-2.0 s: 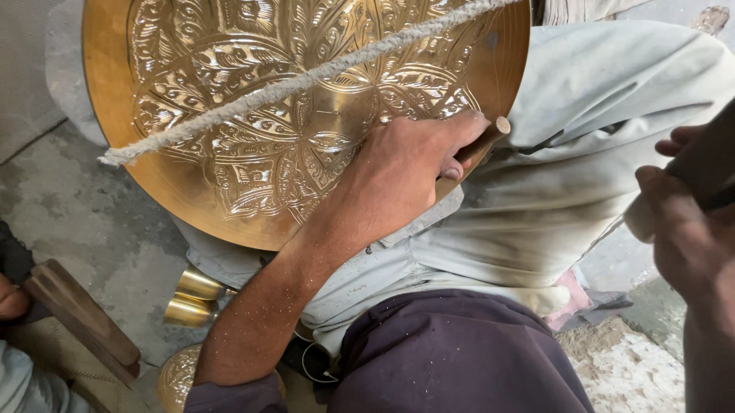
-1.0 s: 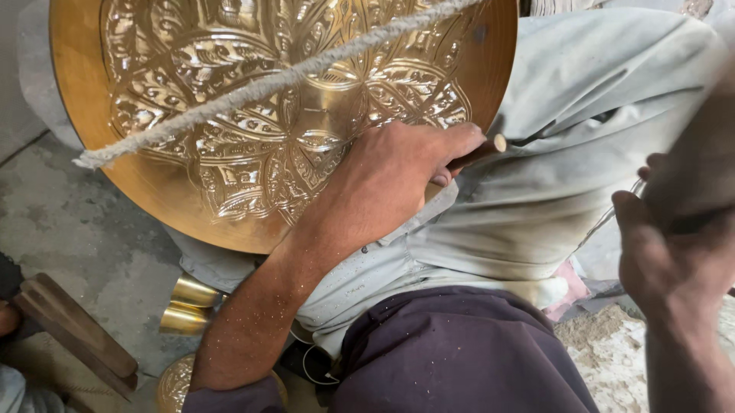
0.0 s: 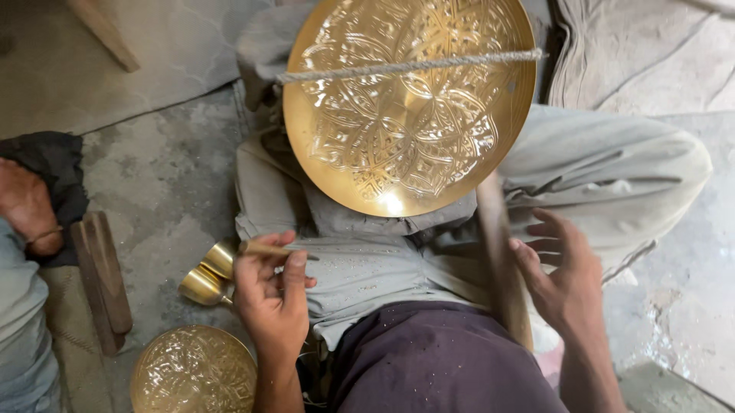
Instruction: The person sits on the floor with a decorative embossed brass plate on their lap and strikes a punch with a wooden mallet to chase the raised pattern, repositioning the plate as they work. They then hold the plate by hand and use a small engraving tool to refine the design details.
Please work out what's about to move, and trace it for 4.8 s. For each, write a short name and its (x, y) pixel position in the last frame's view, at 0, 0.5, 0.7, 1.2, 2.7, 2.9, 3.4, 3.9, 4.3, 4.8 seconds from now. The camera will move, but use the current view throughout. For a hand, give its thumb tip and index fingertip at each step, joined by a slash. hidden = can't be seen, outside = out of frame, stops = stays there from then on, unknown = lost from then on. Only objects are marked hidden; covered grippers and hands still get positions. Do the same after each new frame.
large engraved brass plate: (408, 98) (408, 98) (408, 98) (398, 68) (381, 68) (378, 69) stops
wooden mallet stick: (503, 262) (500, 237) stops
small engraving chisel: (277, 251) (413, 275) (452, 281) (477, 174) (376, 153) (377, 155) (378, 156) (384, 160) (388, 161) (398, 165)
left hand: (299, 254)/(278, 239) (401, 286)/(392, 267) (419, 278)/(395, 255) (312, 155)/(294, 135) (338, 180)/(317, 166) (338, 179)/(316, 164) (337, 176)/(313, 160) stops
right hand: (512, 244)/(536, 212) (475, 290)/(459, 246) (459, 275)/(436, 262) (458, 184)/(452, 172) (363, 167)/(358, 153) (365, 169)/(360, 155) (367, 171)/(362, 159) (375, 177)/(371, 165) (383, 183)/(371, 168) (391, 184)/(386, 174)

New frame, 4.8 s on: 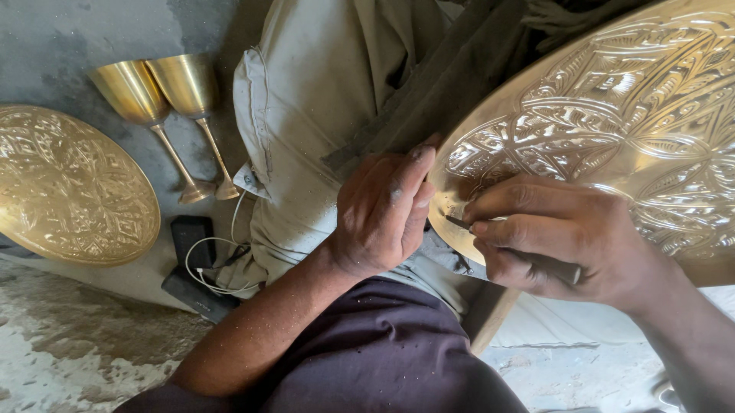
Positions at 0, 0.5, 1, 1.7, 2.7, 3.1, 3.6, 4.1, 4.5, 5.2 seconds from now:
large engraved brass plate: (655, 147) (646, 145) (655, 160) (645, 168) (655, 159) (650, 157) (653, 156) (649, 156) (650, 155) (665, 159)
small engraving chisel: (511, 247) (514, 257) (524, 231) (517, 237) (513, 239) (513, 242) (515, 247) (517, 250) (520, 253) (543, 242)
right hand: (480, 255)/(487, 238) (488, 276)/(513, 263) (503, 236)/(497, 221) (481, 221)/(490, 209) (478, 228)/(483, 224) (482, 235)/(475, 227) (491, 245)/(479, 234) (496, 253)/(488, 247) (504, 259)/(492, 252) (510, 245)/(502, 236)

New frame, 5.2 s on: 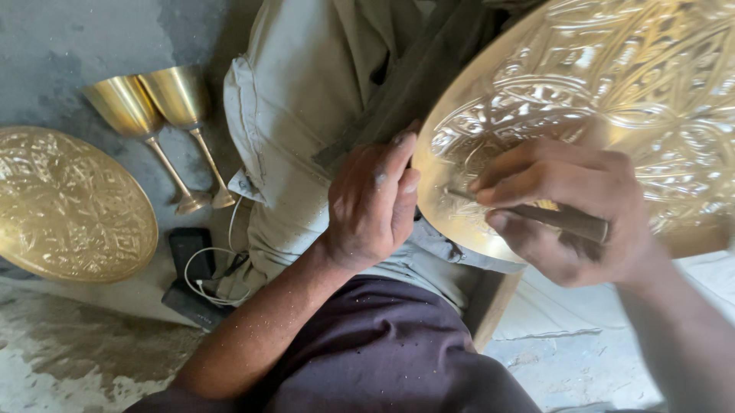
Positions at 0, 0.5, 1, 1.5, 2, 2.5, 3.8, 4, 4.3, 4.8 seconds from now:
large engraved brass plate: (632, 117) (621, 122) (622, 120) (626, 121) (629, 121) (624, 123) (601, 163) (603, 178) (597, 164) (597, 164)
small engraving chisel: (527, 212) (517, 220) (516, 219) (511, 216) (514, 220) (512, 222) outside outside outside (611, 339)
white rope: hidden outside outside outside outside outside outside outside outside (617, 66)
left hand: (415, 174)/(406, 135) (413, 178)/(406, 140) (415, 177)/(405, 139) (417, 179)/(407, 137) (417, 177)/(408, 139) (415, 180)/(406, 142) (449, 231)/(451, 178) (488, 198)/(490, 118) (560, 114)/(565, 23) (412, 132)/(374, 122)
right hand: (496, 218)/(488, 209) (482, 201)/(486, 194) (479, 201)/(485, 196) (489, 209)/(483, 200) (489, 222)/(486, 211) (499, 232)/(486, 217) outside outside outside/(636, 411) (640, 328)/(665, 297)

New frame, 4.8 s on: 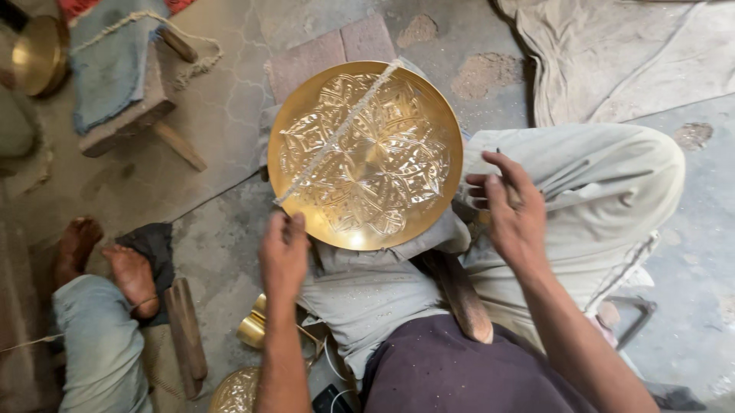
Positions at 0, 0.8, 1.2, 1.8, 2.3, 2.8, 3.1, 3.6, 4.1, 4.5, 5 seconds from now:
large engraved brass plate: (365, 156) (348, 147) (360, 154) (340, 147) (341, 151) (343, 155) stops
small engraving chisel: (500, 197) (495, 113) (472, 212) (473, 194) (469, 189) (462, 186) (463, 185) (461, 184) (458, 194) (456, 201) (453, 212)
white rope: (339, 133) (266, 89) (266, 89) hidden hidden hidden hidden hidden hidden hidden hidden
left hand: (302, 215)/(297, 226) (274, 130)/(263, 119) (366, 82)/(347, 52) (276, 117)/(297, 87) (270, 136)/(289, 89) (275, 137)/(293, 95) (275, 136)/(294, 95) (276, 136)/(295, 93) (277, 136)/(295, 95) (278, 139)/(293, 102) (278, 143)/(292, 109)
right hand: (491, 178)/(485, 153) (497, 92)/(488, 79) (461, 207)/(468, 198) (465, 185)/(473, 177) (461, 186)/(466, 182) (456, 183)/(458, 181) (454, 182)/(459, 185) (457, 181)/(457, 183) (453, 187)/(455, 189) (453, 195)/(453, 199) (450, 206)/(451, 208)

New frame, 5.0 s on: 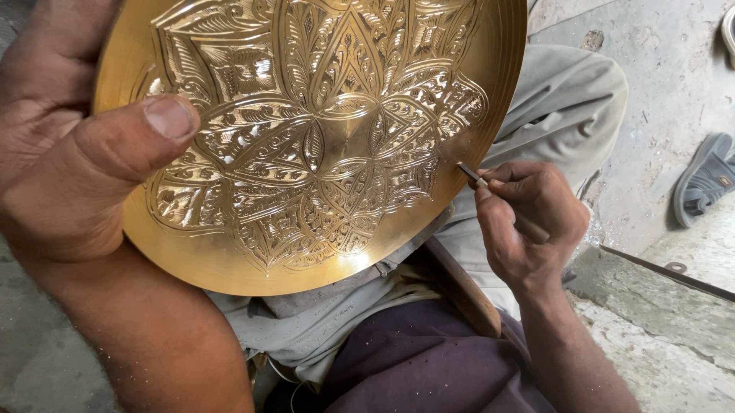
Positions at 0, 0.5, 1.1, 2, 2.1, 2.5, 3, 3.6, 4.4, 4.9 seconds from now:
small engraving chisel: (502, 201) (488, 217) (475, 231) (518, 173) (519, 172) (518, 172) (513, 180) (499, 197) (491, 207) (483, 215)
left hand: (170, 132)/(171, 4) (170, 135)/(170, 23) (174, 129)/(177, 27) (170, 127)/outside (173, 121)/outside (177, 131)/outside (170, 135)/outside (166, 127)/outside (165, 130)/outside (160, 133)/(148, 15)
right hand: (493, 190)/(497, 195) (482, 202)/(485, 211) (465, 215)/(476, 222) (506, 162)/(516, 163) (506, 159)/(515, 160) (506, 159)/(513, 158) (502, 167)/(507, 167) (491, 183)/(498, 188) (484, 192)/(491, 199) (478, 203)/(485, 208)

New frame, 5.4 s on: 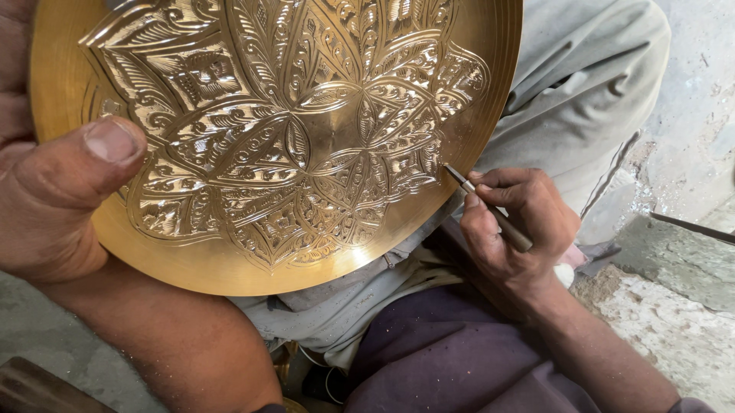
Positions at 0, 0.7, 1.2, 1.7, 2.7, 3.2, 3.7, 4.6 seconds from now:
large engraved brass plate: (299, 117) (299, 110) (299, 109) (295, 111) (297, 112) (312, 106) (328, 98) (374, 78)
small engraving chisel: (487, 206) (508, 167) (507, 160) (504, 168) (484, 196) (491, 191) (636, 111) (622, 83)
left hand: (131, 146)/(97, 39) (123, 151)/outside (143, 140)/outside (136, 144)/outside (130, 146)/outside (142, 136)/outside outside/(11, 39) (130, 182)/(87, 157)
right hand: (480, 189)/(489, 197) (496, 163)/(508, 150) (494, 150)/(503, 143) (488, 159)/(503, 153) (471, 189)/(486, 180) (477, 186)/(490, 175) (706, 88)/(636, 96) (643, 77)/(620, 67)

